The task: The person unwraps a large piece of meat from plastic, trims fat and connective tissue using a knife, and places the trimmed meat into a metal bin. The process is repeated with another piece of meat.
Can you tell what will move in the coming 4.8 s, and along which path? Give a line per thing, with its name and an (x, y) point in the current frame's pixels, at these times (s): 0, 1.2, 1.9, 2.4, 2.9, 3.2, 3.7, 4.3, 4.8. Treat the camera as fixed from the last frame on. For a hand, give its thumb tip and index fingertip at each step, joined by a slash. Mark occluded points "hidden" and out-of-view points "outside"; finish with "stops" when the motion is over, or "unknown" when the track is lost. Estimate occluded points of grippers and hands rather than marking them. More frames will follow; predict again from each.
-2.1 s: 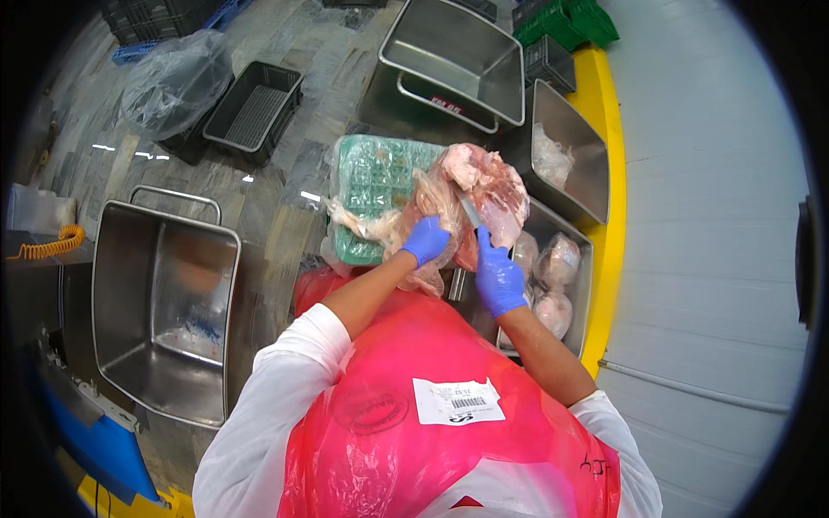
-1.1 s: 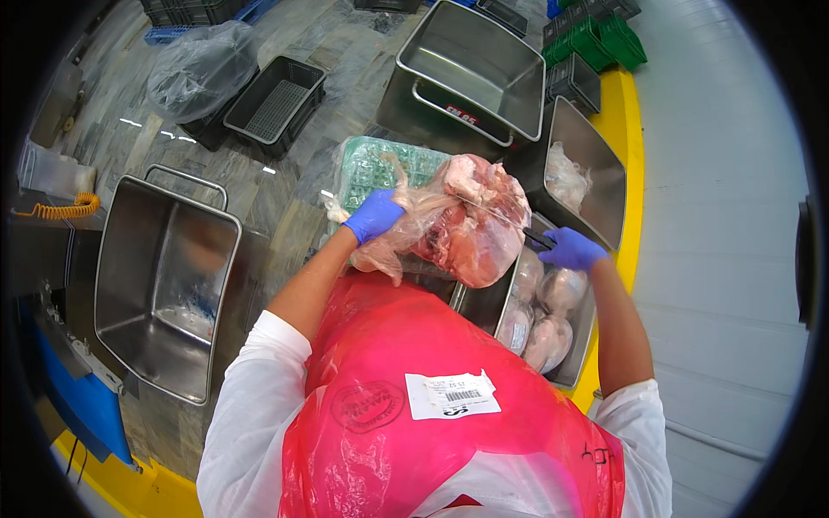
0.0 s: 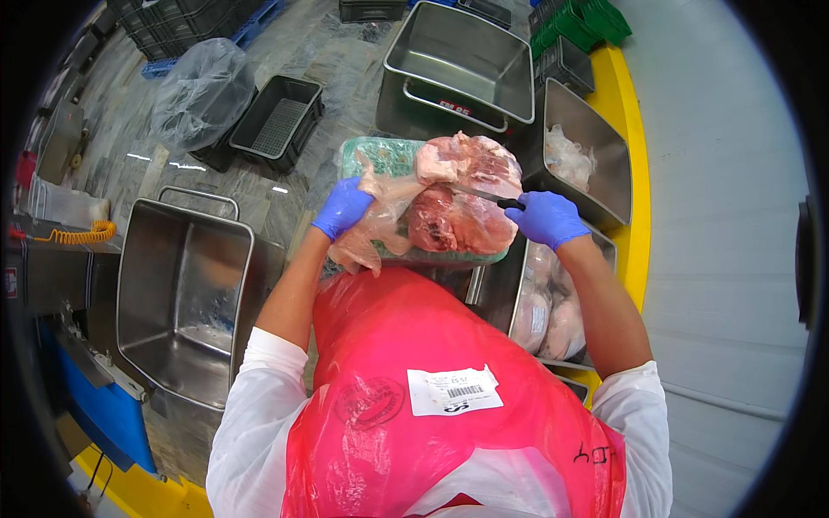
large raw red pork leg: (465, 196) (465, 196) (465, 196) (465, 196) (465, 196) (465, 198) (466, 197) (387, 226) (221, 308)
crumpled blood-stained plastic wrap: (372, 220) (242, 262) (271, 192) (474, 69) (625, 154) (580, 163) hidden hidden hidden
black-handled knife: (492, 198) (397, 251) (371, 212) stops
left hand: (375, 187)/(375, 193) (207, 228)/(213, 223) (224, 128)/(242, 115) outside (584, 94)/(573, 81) (384, 207)/(401, 225) (406, 209)/(428, 206) (328, 250)/(346, 239) (210, 360)/(217, 346)
right hand: (510, 215)/(526, 215) (419, 275)/(424, 275) (302, 280)/(301, 204) (520, 98)/(505, 85) (626, 192)/(629, 188) (511, 181)/(496, 181) (504, 167)/(485, 164) (462, 164)/(439, 163) (233, 216)/(223, 234)

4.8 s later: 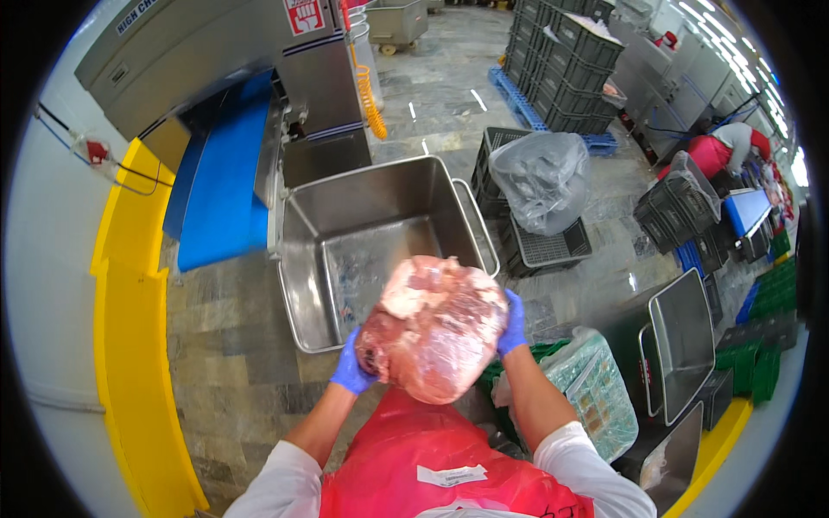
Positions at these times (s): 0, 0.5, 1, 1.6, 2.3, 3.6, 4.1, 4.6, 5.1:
large raw red pork leg: (434, 328) (414, 263) stops
plastic-wrapped pork leg with label: outside outside outside outside outside outside outside (517, 516) (509, 508)
stainless steel wheeled bin: (376, 246) (376, 246) (353, 249) (357, 250) (373, 247) hidden hidden hidden hidden
left hand: (361, 326)/(381, 330) (411, 323)/(394, 311) (454, 334)/(437, 311) (462, 331)/(431, 306) (470, 325)/(452, 298) (585, 474)/(602, 463) (563, 497)/(561, 492) (547, 478)/(539, 474) (542, 472)/(536, 468)
right hand: (512, 292)/(489, 289) (481, 376)/(487, 355) (536, 485)/(538, 486) (527, 511)/(525, 512) (503, 508)/(502, 509) outside outside outside outside

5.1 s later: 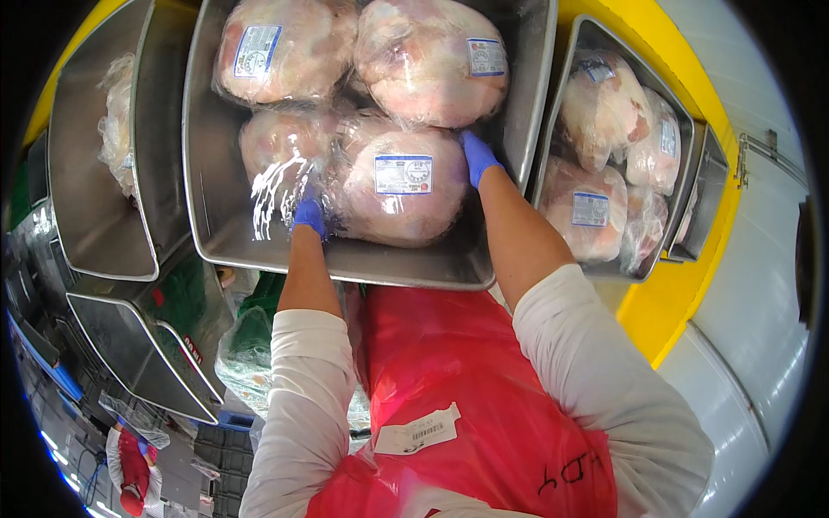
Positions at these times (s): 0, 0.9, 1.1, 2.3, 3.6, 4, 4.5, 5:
plastic-wrapped pork leg with label: (396, 181) (373, 181) (364, 184) (296, 443) (314, 449) (330, 471) (332, 465) (327, 449)
left hand: (318, 192)/(324, 192) (294, 179)/(317, 178) (289, 184)/(308, 182) (298, 457)/(288, 437) (343, 456)/(332, 457) (346, 472)/(345, 468) (361, 460)/(359, 457) (371, 440)/(372, 433)
right hand: (461, 129)/(452, 137) (461, 130)/(434, 136) (456, 129)/(428, 134) (238, 373)/(233, 366) (249, 411)/(233, 398) (250, 430)/(257, 426) (293, 434)/(286, 425) (403, 314)/(406, 304)

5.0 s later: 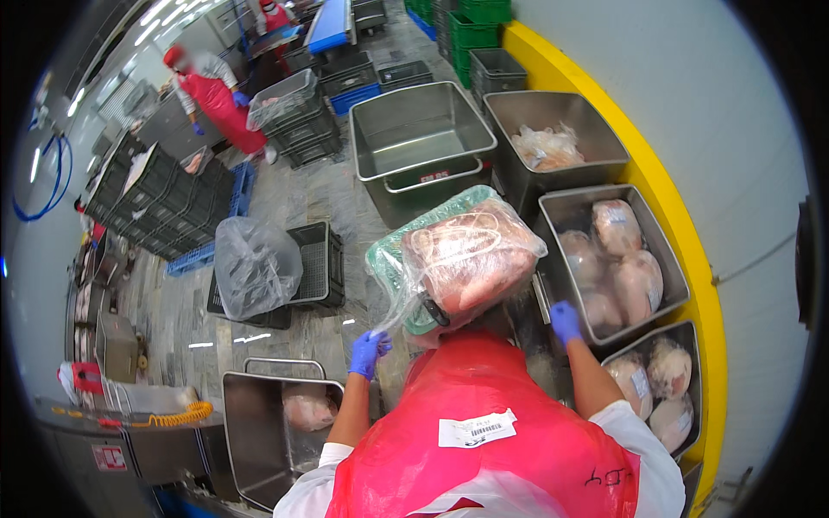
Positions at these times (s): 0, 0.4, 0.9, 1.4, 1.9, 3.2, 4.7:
left hand: (385, 329)/(391, 331) (440, 362)/(425, 351) (560, 408)/(548, 393) (549, 405)/(534, 396) (571, 396)/(561, 399) (510, 513)/(502, 513) (467, 478)/(461, 478)
right hand: (560, 309)/(559, 313) (565, 485)/(562, 490) outside outside outside (690, 517)/outside (624, 510)/(626, 510)

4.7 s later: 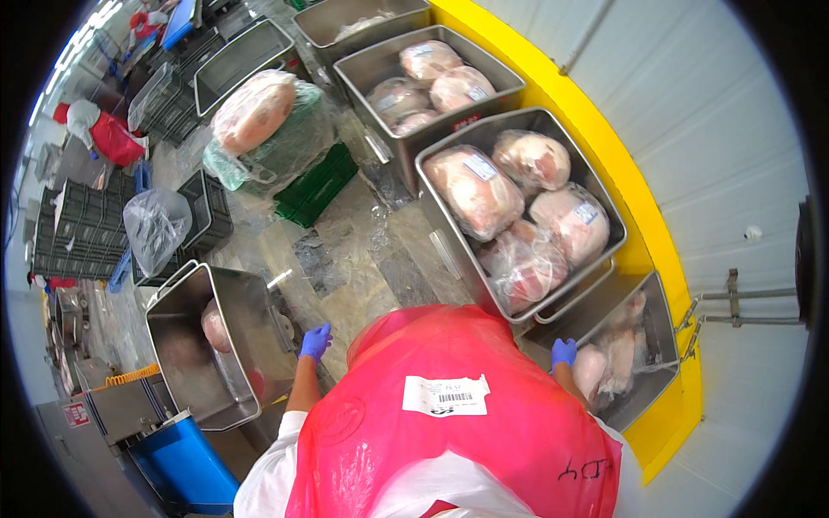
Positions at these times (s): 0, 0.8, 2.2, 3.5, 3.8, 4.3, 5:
left hand: (335, 324)/(336, 331) (278, 301)/(282, 309) (227, 156)/(233, 163) (212, 204)/(209, 212) (223, 207)/(222, 215) (220, 138)/(219, 138) (264, 68)/(265, 78)
right hand: (564, 339)/(571, 340) (437, 191)/(441, 190) (297, 82)/(301, 85) (257, 67)/(259, 68) (224, 80)/(227, 78) (270, 77)/(274, 81) (268, 72)/(271, 74)

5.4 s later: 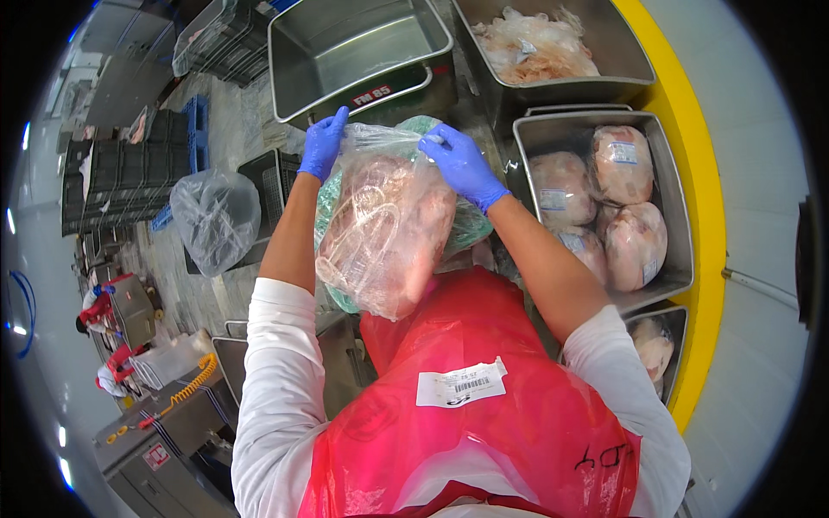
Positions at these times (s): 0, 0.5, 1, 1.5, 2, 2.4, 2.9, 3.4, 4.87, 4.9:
plastic-wrapped pork leg with label: (385, 233) (384, 232) (386, 231) (363, 248) (375, 239) (377, 236) (388, 227) (402, 219) (408, 233) (404, 227)
left hand: (345, 109)/(350, 125) (317, 261)/(305, 250) (371, 284)/(380, 291) (346, 296)/(353, 299) (383, 306)/(376, 289) (369, 277)/(362, 271) (349, 262)/(353, 256) (359, 259)/(359, 253) (372, 288)/(381, 291) (368, 283)/(377, 287)
right hand: (423, 143)/(428, 143) (440, 134)/(443, 144) (438, 191)/(444, 172) (377, 295)/(358, 269) (359, 251)/(364, 253) (347, 256)/(365, 263) (361, 247)/(364, 252) (446, 166)/(452, 145) (440, 163)/(446, 152) (431, 153)/(436, 144)

